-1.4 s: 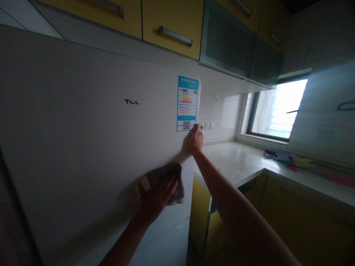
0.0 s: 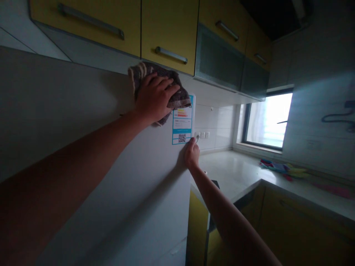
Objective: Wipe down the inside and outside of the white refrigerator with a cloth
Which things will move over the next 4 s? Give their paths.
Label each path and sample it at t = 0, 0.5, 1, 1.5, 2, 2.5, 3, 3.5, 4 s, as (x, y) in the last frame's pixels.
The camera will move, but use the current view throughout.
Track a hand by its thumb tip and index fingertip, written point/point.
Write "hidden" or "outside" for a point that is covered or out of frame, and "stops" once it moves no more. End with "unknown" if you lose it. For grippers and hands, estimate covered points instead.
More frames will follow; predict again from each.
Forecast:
dark brown cloth: (159, 90) (150, 138) (68, 139) outside outside (14, 180) outside (28, 157) outside
left hand: (172, 104)/(182, 86) (145, 145)/(167, 142) (107, 157)/(101, 132) (57, 103)/(35, 67) outside (66, 189)/(59, 169) outside (86, 176)/(50, 153) (101, 262)/(118, 259)

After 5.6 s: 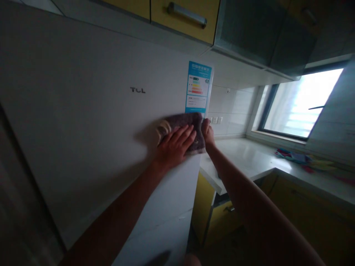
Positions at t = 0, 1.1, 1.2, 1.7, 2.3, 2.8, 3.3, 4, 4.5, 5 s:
dark brown cloth: (181, 134) (21, 55) (27, 57) (102, 187) (83, 168) (19, 65) (50, 152) (100, 250) (126, 243) (145, 203)
left hand: (187, 148)/(195, 132) (77, 84)/outside (90, 91)/(25, 42) (121, 198)/(117, 181) (110, 184)/(105, 163) (80, 95)/(22, 53) (92, 164)/(68, 145) (88, 264)/(113, 247) (117, 259)/(138, 246) unknown
right hand: (205, 118)/(195, 126) (209, 119)/(196, 121) (209, 119)/(196, 120) (210, 119)/(202, 117) (209, 120)/(203, 117) (210, 120)/(201, 117) (209, 120)/(203, 119) (209, 119)/(203, 118) (209, 119)/(199, 119) (209, 119)/(197, 121)

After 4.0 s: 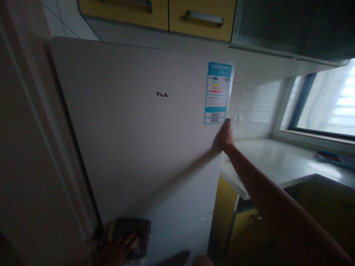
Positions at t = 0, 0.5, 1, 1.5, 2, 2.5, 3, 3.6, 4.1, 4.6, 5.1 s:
dark brown cloth: (129, 238) (150, 236) (167, 200) (188, 156) (155, 64) (214, 111) (200, 111) (127, 85) (140, 197) (118, 175) (125, 205)
left hand: (120, 248)/(139, 238) (143, 249)/(160, 241) unknown
right hand: (230, 119)/(222, 117) (230, 118)/(218, 119) stops

